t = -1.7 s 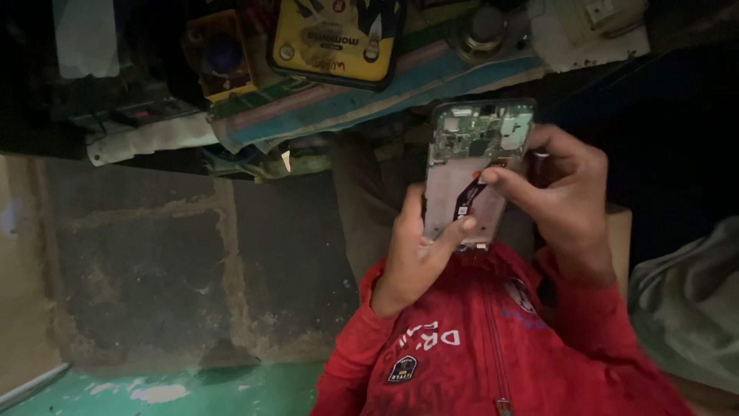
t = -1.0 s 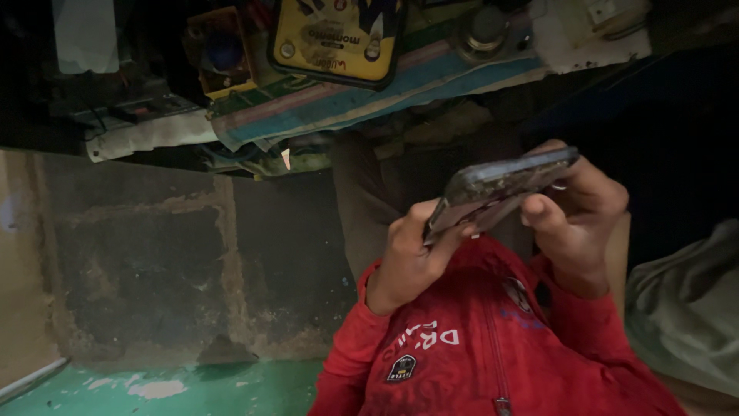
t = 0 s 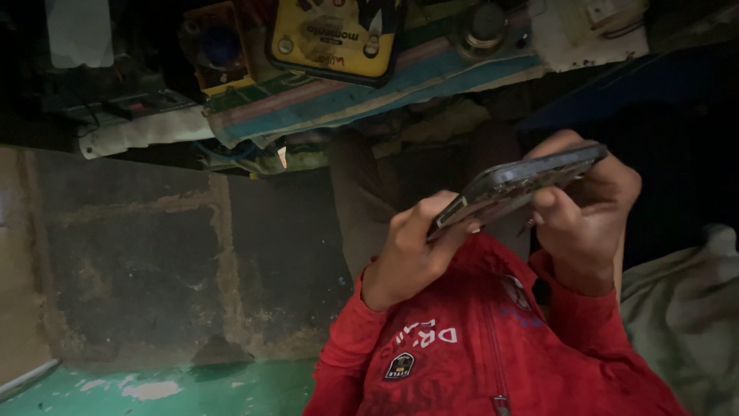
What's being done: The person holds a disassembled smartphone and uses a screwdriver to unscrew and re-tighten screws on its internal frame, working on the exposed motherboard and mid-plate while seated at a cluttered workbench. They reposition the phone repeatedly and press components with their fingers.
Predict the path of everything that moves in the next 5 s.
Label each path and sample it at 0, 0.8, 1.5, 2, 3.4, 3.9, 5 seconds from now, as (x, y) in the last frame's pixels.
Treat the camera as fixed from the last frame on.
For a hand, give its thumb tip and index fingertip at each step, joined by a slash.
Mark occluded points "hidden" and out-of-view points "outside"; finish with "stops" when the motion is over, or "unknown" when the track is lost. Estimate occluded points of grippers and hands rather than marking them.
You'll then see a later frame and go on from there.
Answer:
disassembled smartphone: (510, 190) (489, 174) (479, 170) (474, 163) (518, 163) (509, 156) (467, 148)
purple precision screwdriver: (528, 225) (522, 211) hidden hidden hidden hidden hidden
left hand: (474, 222)/(464, 206) (473, 216)/(461, 193) (470, 211)/(456, 186) (464, 204)/(448, 185) (468, 211)/(471, 181) (474, 202)/(467, 182) (446, 199)/(436, 175)
right hand: (537, 196)/(530, 177) (520, 156)/(521, 162) (512, 163)/(511, 140) (514, 138)/(526, 131) (544, 129)/(565, 125) (546, 131)/(557, 130) (529, 154)/(534, 143)

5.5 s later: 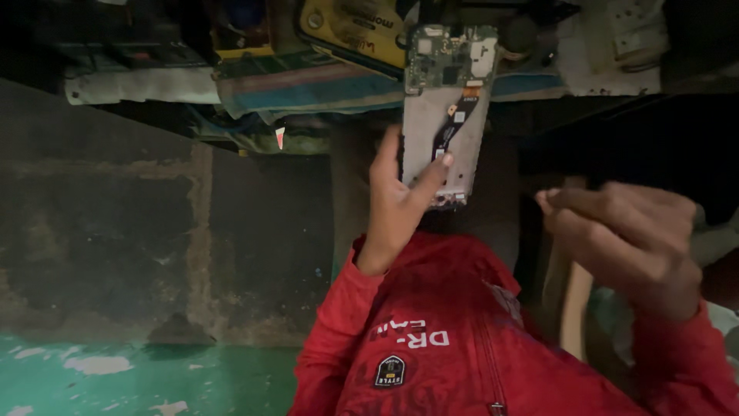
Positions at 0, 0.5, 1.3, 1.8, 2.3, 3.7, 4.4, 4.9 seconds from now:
disassembled smartphone: (447, 116) (432, 109) (413, 155) (388, 158) (409, 146) (456, 117) (442, 133) (422, 125)
left hand: (447, 157)/(432, 132) (440, 145)/(426, 121) (417, 172)/(409, 155) (390, 177)/(384, 163) (389, 157)/(401, 151) (460, 168)/(444, 162) (448, 186)/(433, 178) (427, 152)/(418, 127)
right hand: (539, 214)/(559, 219) (544, 237)/(567, 245) (589, 176)/(603, 185) (477, 78)/(491, 82) (458, 38)/(460, 29) (468, 192)/(484, 182) (460, 196)/(480, 200) (477, 204)/(492, 187)

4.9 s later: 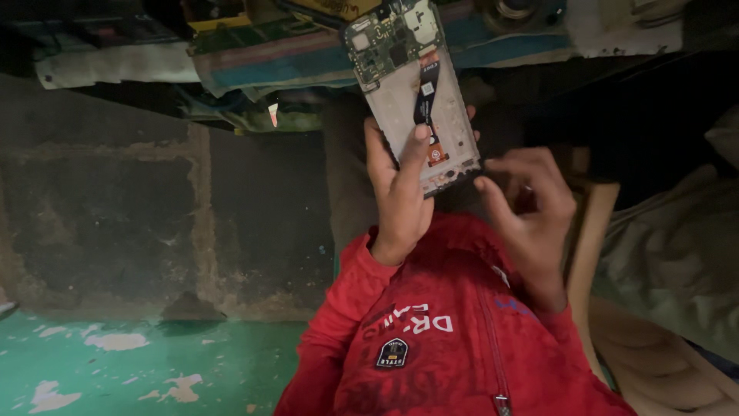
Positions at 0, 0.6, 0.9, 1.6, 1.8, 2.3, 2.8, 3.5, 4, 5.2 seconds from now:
disassembled smartphone: (416, 97) (434, 97) (423, 93) (428, 97) (435, 96) (443, 96) (453, 97) (433, 100) (429, 103) (393, 125)
purple precision screwdriver: hidden hidden hidden hidden hidden hidden hidden hidden (526, 252) (443, 193)
left hand: (421, 127)/(412, 99) (435, 138)/(426, 125) (425, 133)/(420, 119) (435, 140)/(425, 134) (438, 141)/(429, 132) (441, 139)/(432, 129) (452, 143)/(438, 132) (429, 129)/(424, 125) (424, 127)/(425, 96) (409, 150)/(386, 114)
right hand: (477, 179)/(492, 161) (488, 174)/(496, 169) (505, 169)/(517, 167) (482, 168)/(486, 162) (487, 170)/(493, 170) (493, 176)/(499, 176) (496, 181)/(501, 177) (478, 188)/(488, 176) (574, 178)/(555, 174) (440, 197)/(443, 160)

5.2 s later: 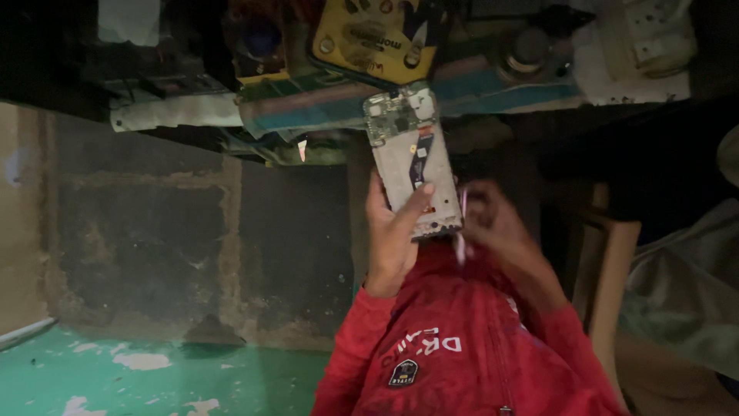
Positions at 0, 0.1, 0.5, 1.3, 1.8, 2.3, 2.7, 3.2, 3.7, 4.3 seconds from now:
disassembled smartphone: (413, 163) (417, 163) (435, 169) (466, 141) (482, 140) (503, 153) (501, 151) (484, 147) (487, 153) (476, 150)
purple precision screwdriver: (462, 226) (477, 260) (522, 295) (566, 267) (576, 278) (588, 285) (583, 245) (566, 297) (584, 243) (592, 270)
left hand: (428, 187)/(407, 152) (433, 195)/(415, 153) (450, 209)/(430, 148) (476, 191)/(459, 126) (489, 196)/(475, 132) (494, 211)/(485, 157) (493, 210)/(482, 158) (486, 200)/(471, 144) (484, 210)/(472, 157) (485, 206)/(468, 148)
right hand: (458, 230)/(462, 194) (468, 255)/(463, 217) (520, 278)/(493, 286) (523, 260)/(532, 236) (523, 250)/(533, 238) (522, 261)/(528, 253) (544, 239)/(534, 236) (509, 263)/(523, 251) (523, 239)/(523, 234) (530, 245)/(529, 240)

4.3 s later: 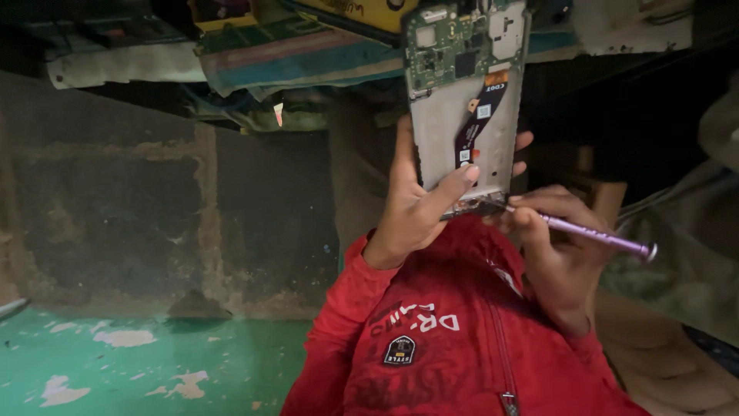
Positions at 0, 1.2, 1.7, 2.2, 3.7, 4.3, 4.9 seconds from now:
disassembled smartphone: (465, 106) (448, 107) (445, 107) (465, 109) (448, 116) (447, 117) (457, 125)
purple precision screwdriver: (580, 231) (550, 177) (567, 208) (574, 193) (577, 225) (563, 190) (560, 194)
left hand: (474, 167)/(456, 104) (462, 160)/(433, 103) (462, 163)/(438, 102) (470, 169)/(450, 113) (464, 176)/(448, 113) (463, 177)/(440, 126) (467, 186)/(448, 139)
right hand: (518, 208)/(516, 203) (516, 176)/(507, 182) (510, 192)/(507, 191) (521, 188)/(512, 194) (518, 207)/(512, 201) (516, 187)/(505, 188) (533, 194)/(510, 199)

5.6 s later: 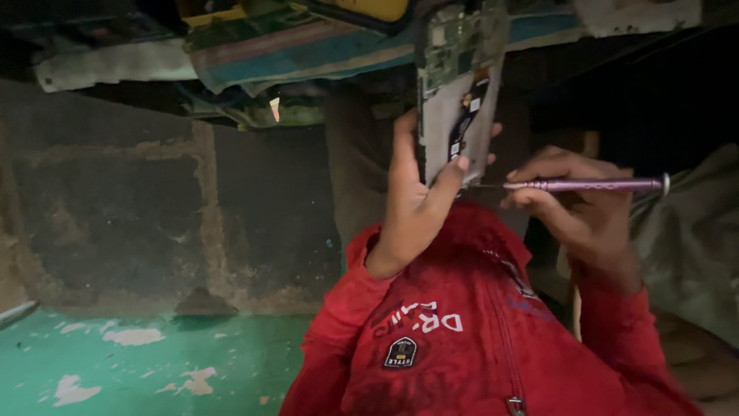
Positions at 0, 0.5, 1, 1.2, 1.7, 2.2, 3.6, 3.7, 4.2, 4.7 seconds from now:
disassembled smartphone: (460, 102) (462, 98) (440, 104) (427, 106) (449, 105) (446, 112) (490, 134) (491, 133) (494, 134) (453, 133)
purple precision screwdriver: (575, 185) (564, 189) (544, 178) (516, 194) (540, 159) (541, 165) (571, 150) (572, 155) (575, 161) (543, 159)
left hand: (463, 157)/(446, 106) (465, 156)/(448, 107) (458, 150)/(435, 111) (443, 140)/(418, 97) (461, 147)/(446, 97) (457, 156)/(440, 95) (476, 171)/(476, 138) (478, 171)/(477, 144) (472, 173)/(473, 158) (439, 160)/(438, 152)
right hand: (512, 193)/(518, 179) (496, 192)/(500, 181) (501, 178)/(500, 174) (473, 179)/(473, 169) (503, 157)/(495, 168) (500, 173)/(491, 178) (546, 147)/(531, 145) (549, 156)/(534, 150) (535, 164)/(526, 157) (509, 152)/(498, 149)

